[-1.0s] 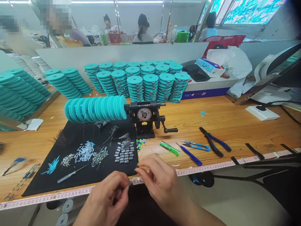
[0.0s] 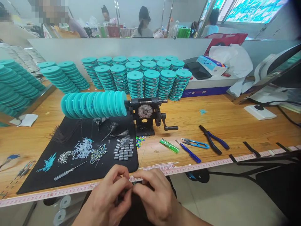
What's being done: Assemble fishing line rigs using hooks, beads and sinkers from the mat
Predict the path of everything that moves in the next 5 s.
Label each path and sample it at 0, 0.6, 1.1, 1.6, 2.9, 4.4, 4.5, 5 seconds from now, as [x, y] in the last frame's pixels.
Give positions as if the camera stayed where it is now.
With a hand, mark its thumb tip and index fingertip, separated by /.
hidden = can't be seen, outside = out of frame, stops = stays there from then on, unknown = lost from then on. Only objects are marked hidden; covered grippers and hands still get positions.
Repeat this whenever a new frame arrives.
fishing line rig with grey sinker and teal beads: [132, 185] [138, 187] [140, 185] [141, 188] [144, 193] [149, 182] [150, 184] [154, 200]
left hand: [129, 190]/[132, 197] [140, 187]/[134, 196] [143, 188]/[138, 197] [136, 190]/[136, 200] [140, 194]/[141, 202] [140, 192]/[151, 197] [145, 191]/[152, 199] [152, 202]/[152, 211]
right hand: [141, 189]/[132, 190] [146, 178]/[144, 189] [135, 201]/[137, 197] [144, 202]/[138, 204] [141, 208]/[142, 210] [138, 172]/[138, 176] [143, 170]/[143, 174] [157, 216]/[152, 214]

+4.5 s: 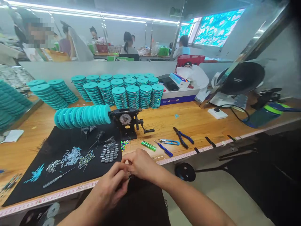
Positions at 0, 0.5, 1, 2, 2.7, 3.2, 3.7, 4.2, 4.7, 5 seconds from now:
fishing line rig with grey sinker and teal beads: [129, 175] [131, 185] [122, 178] [124, 184] [124, 181] [124, 186] [123, 180] [124, 186] [121, 181] [124, 180]
left hand: [124, 180]/[130, 185] [129, 186]/[129, 193] [119, 182]/[124, 185] [121, 184]/[122, 189] [121, 184]/[123, 190] [120, 187]/[121, 190] [117, 183]/[124, 187] [121, 187]/[120, 192] [116, 182]/[120, 187] [121, 183]/[123, 190]
right hand: [124, 165]/[124, 168] [133, 196]/[130, 196] [121, 172]/[119, 175] [127, 191]/[120, 194] [120, 169]/[120, 171] [125, 193]/[122, 196] [119, 173]/[118, 176] [122, 196]/[123, 196] [120, 172]/[119, 176] [120, 171]/[119, 171]

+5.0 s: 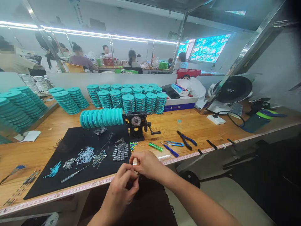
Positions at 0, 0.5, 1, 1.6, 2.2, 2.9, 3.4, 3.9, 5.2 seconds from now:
fishing line rig with grey sinker and teal beads: [137, 174] [136, 180] [137, 177] [135, 180] [133, 174] [136, 181] [137, 181] [138, 178] [138, 178]
left hand: [135, 177]/[138, 182] [135, 179]/[133, 185] [131, 179]/[137, 185] [135, 179]/[132, 185] [131, 179]/[136, 183] [137, 180]/[132, 189] [137, 181]/[132, 189] [139, 179]/[137, 186] [138, 180]/[137, 182]
right hand: [133, 166]/[132, 166] [136, 187]/[136, 189] [131, 169]/[130, 171] [134, 188]/[135, 189] [132, 170]/[131, 173] [137, 187]/[138, 191] [136, 194]/[138, 193] [140, 178]/[141, 180] [141, 191]/[142, 195]

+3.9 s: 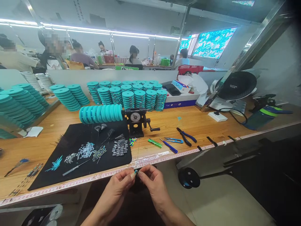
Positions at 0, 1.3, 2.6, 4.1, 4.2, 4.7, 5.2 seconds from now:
fishing line rig with grey sinker and teal beads: [136, 173] [136, 172] [131, 194] [126, 201] [128, 202] [123, 209] [106, 221]
left hand: [136, 173]/[135, 180] [136, 174]/[135, 176] [135, 188]/[131, 197] [120, 207]/[119, 212] [119, 209]/[120, 211] [116, 217]/[116, 218] [64, 219]/[51, 203]
right hand: [138, 173]/[140, 175] [138, 185]/[139, 188] [130, 189]/[132, 191] [129, 203]/[128, 207] [128, 201]/[131, 208] [123, 213]/[125, 214] [106, 217]/[114, 223]

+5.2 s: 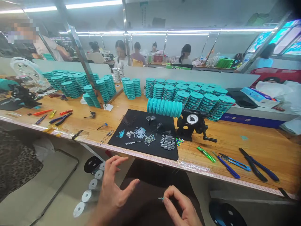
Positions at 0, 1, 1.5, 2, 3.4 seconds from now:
fishing line rig with grey sinker and teal beads: [161, 199] [184, 199] [192, 201] [200, 203] [208, 211]
left hand: [134, 177]/[128, 161] outside/[117, 169] outside/[115, 169] outside/[118, 170] outside/[125, 163]
right hand: [164, 197]/[167, 206] outside/[173, 167] unknown

